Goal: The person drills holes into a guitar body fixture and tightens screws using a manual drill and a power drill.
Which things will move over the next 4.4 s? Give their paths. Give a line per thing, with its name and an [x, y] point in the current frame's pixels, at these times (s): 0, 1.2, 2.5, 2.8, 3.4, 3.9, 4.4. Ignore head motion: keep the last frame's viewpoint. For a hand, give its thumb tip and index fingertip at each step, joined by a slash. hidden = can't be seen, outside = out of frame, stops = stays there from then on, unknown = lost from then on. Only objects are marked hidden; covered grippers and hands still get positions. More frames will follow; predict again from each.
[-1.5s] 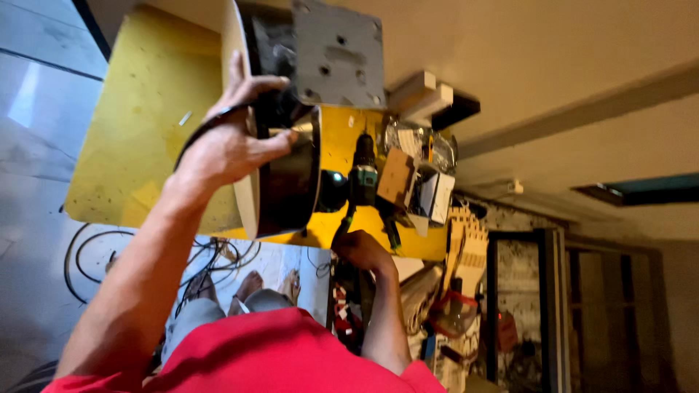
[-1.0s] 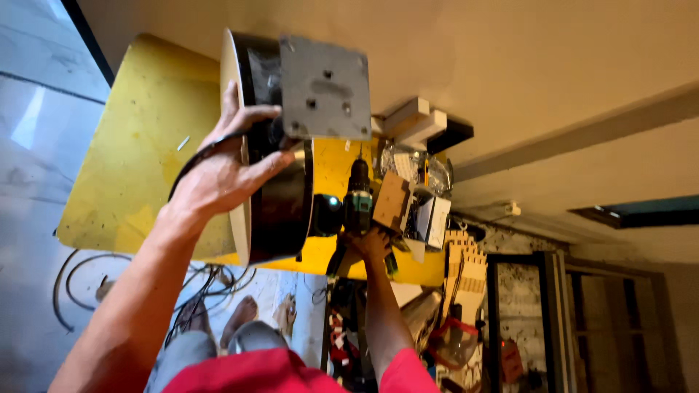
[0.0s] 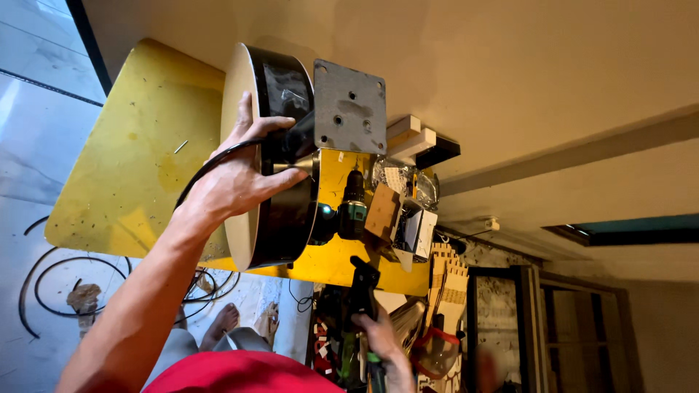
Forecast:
guitar body with metal stand: [272, 156] [264, 162] [259, 164] [265, 163] stops
black and green hand riveter: [364, 313] [372, 256] [372, 246] [371, 246] [367, 247] [383, 253] [362, 248]
long black trim strip: [204, 169] [198, 179] [194, 190] [203, 189] stops
left hand: [302, 178]/[294, 125] [303, 176]/[293, 125] [301, 177]/[272, 101] [336, 329]/[332, 310] [370, 295]/[390, 313] [368, 287]/[393, 300] [368, 284]/[387, 289]
right hand: [351, 318]/[358, 294] [346, 235]/[354, 243] [335, 234]/[348, 248] [338, 234]/[348, 248] [334, 233]/[349, 245] [349, 244]/[368, 250] [329, 238]/[346, 250]

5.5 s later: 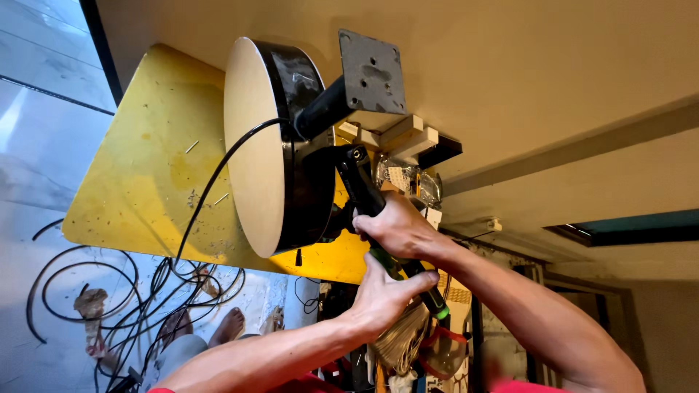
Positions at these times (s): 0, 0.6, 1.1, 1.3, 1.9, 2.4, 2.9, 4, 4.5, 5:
guitar body with metal stand: [282, 146] [282, 146] [297, 157] [300, 155] [305, 148] [304, 156] [306, 155] [296, 156] stops
black and green hand riveter: [381, 224] [403, 226] [428, 261] [418, 290] [363, 259] [353, 241] [359, 242] [402, 255] stops
long black trim strip: [215, 174] [215, 174] [215, 174] [215, 174] [215, 174] [215, 174] [215, 174] [225, 171] [223, 161] [221, 155]
left hand: [434, 275]/[363, 252] [394, 274]/[367, 233] [340, 228]/[346, 176] [341, 224]/[344, 174] [337, 217]/[305, 164] [330, 224]/[297, 160] [326, 232]/[295, 162] [298, 187]/[275, 132] [286, 117]/[298, 121] [292, 134]/[279, 102]
right hand: [355, 223]/[362, 228] [375, 206]/[372, 215] [419, 258]/[419, 259] [426, 269]/[413, 262] [357, 247]/[359, 253] [343, 231]/[352, 234] [349, 237]/[356, 236] [297, 135]/[317, 126] stops

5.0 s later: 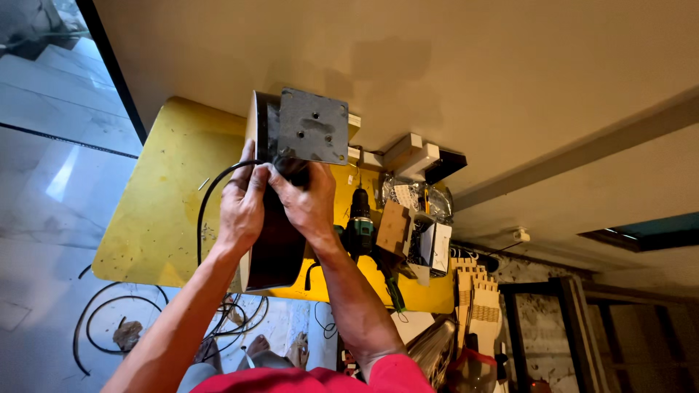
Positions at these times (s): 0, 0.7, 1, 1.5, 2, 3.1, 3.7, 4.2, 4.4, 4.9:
guitar body with metal stand: [276, 189] [277, 190] [275, 189] [277, 188] [275, 186] [276, 181] [270, 178] [272, 182] [265, 182] [259, 182]
teal and black cordless drill: [358, 228] [358, 228] [358, 228] [358, 228] [358, 228] [358, 228] [358, 228] [358, 232] [360, 229] [442, 246]
long black trim strip: [209, 193] [208, 201] [209, 198] [210, 194] [210, 193] [204, 212] stops
left hand: [268, 169]/[257, 141] [263, 171]/[255, 143] [264, 168]/[256, 140] [264, 165]/[255, 139] [262, 161]/[254, 136] [288, 175]/[248, 157] [286, 179]/[246, 156] [289, 182]/[249, 158] [291, 178]/[251, 159] [288, 175]/[252, 156]
right hand: [267, 170]/[290, 157] [267, 177]/[288, 166] [268, 171]/[290, 163] [266, 172]/[287, 165] [265, 169]/[287, 165] [313, 170]/[301, 140] [352, 256]/[359, 237] [334, 234]/[347, 229] [341, 229]/[355, 226] [410, 244]/[423, 229]

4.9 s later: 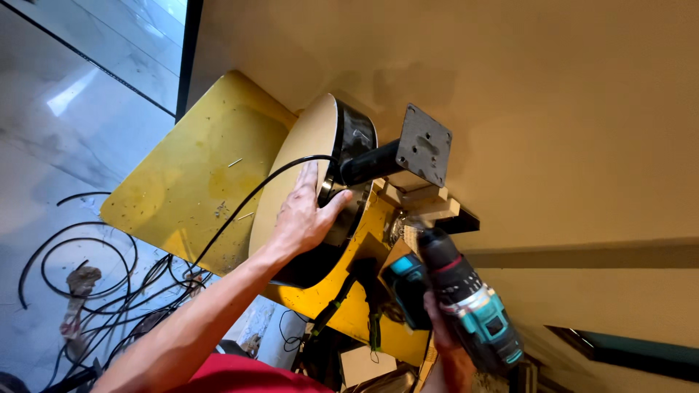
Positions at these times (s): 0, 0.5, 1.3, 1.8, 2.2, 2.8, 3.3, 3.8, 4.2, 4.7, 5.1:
teal and black cordless drill: [472, 311] [410, 229] [389, 217] [387, 211] [391, 210] [390, 213] [384, 211] [383, 212] [381, 215] stops
left hand: [347, 193]/[313, 160] [345, 201]/[313, 163] [343, 205]/[316, 165] [344, 205]/[317, 166] [345, 204]/[316, 164] [345, 206]/[315, 166] stops
right hand: [430, 294]/[445, 284] [411, 258]/[421, 248] [421, 262]/[436, 256] [430, 254]/[435, 242] [432, 254]/[431, 237] [432, 257]/[435, 240] [429, 256]/[438, 243] [428, 256]/[436, 246] [425, 255]/[434, 247] [422, 257]/[435, 248] [428, 257]/[436, 250]

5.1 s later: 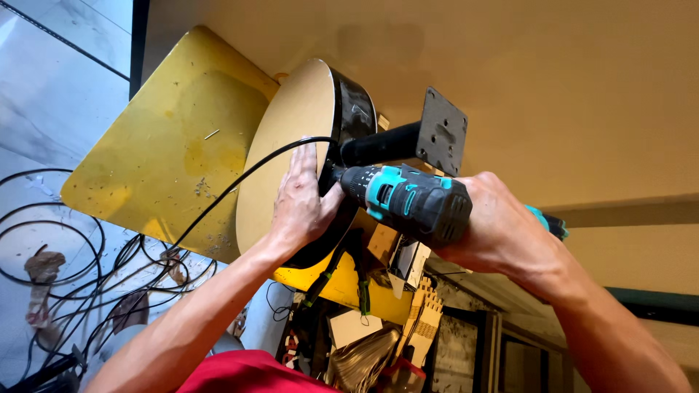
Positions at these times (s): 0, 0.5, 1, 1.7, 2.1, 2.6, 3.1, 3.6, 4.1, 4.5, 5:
guitar body with metal stand: [307, 164] [305, 165] [306, 165] [305, 167] [305, 167] [310, 164] [316, 166] [317, 168] [319, 168] stops
teal and black cordless drill: [410, 201] [407, 202] [408, 204] [408, 206] [396, 206] [460, 237] [459, 259] [383, 233] [373, 234] [379, 233] [379, 233]
left hand: [344, 185]/[311, 141] [343, 186]/[310, 141] [343, 187]/[311, 140] [343, 187]/[309, 141] [339, 189]/[308, 142] [349, 176]/[308, 140] [352, 180]/[310, 139] [358, 194]/[307, 138] stops
right hand: [439, 232]/[446, 225] [434, 231]/[443, 224] [427, 230]/[442, 223] [424, 230]/[440, 225] [418, 228]/[429, 227] [447, 273]/[444, 247] [396, 237]/[408, 243] [339, 219]/[351, 218] [329, 222]/[335, 224] [385, 248]/[384, 240] [393, 259]/[391, 255]

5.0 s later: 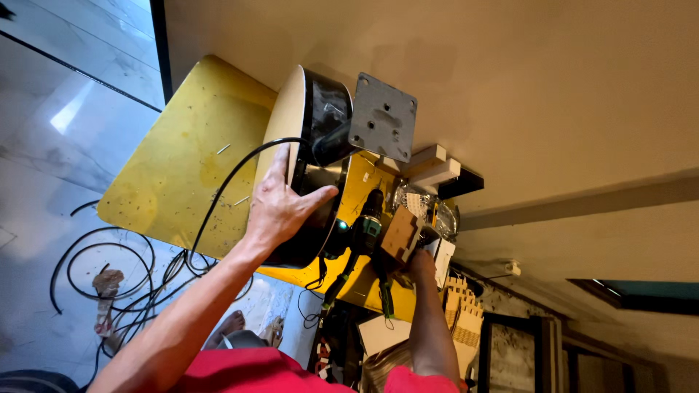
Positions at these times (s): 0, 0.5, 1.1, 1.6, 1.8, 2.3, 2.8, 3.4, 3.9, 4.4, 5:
small metal rivet: hidden hidden hidden hidden [396, 212] [316, 179] [329, 179] [319, 187] [312, 187] [290, 179] hidden
left hand: [333, 188]/[286, 141] [333, 190]/[288, 144] [334, 189]/[287, 142] [331, 190]/[286, 144] [332, 188]/[288, 142] [324, 192]/[287, 146] [325, 193]/[286, 145] [315, 208]/[304, 181] [306, 192]/[308, 187] [267, 183]/[274, 186] [255, 174]/[257, 175]
right hand: [414, 261]/[413, 258] [420, 256]/[416, 253] [420, 258]/[419, 252] [441, 227]/[452, 227] [409, 207]/[422, 214] [327, 180]/[333, 183] [343, 185]/[340, 177] [339, 192]/[342, 191] [345, 182]/[364, 169] [318, 164]/[343, 147] [312, 169]/[337, 151]

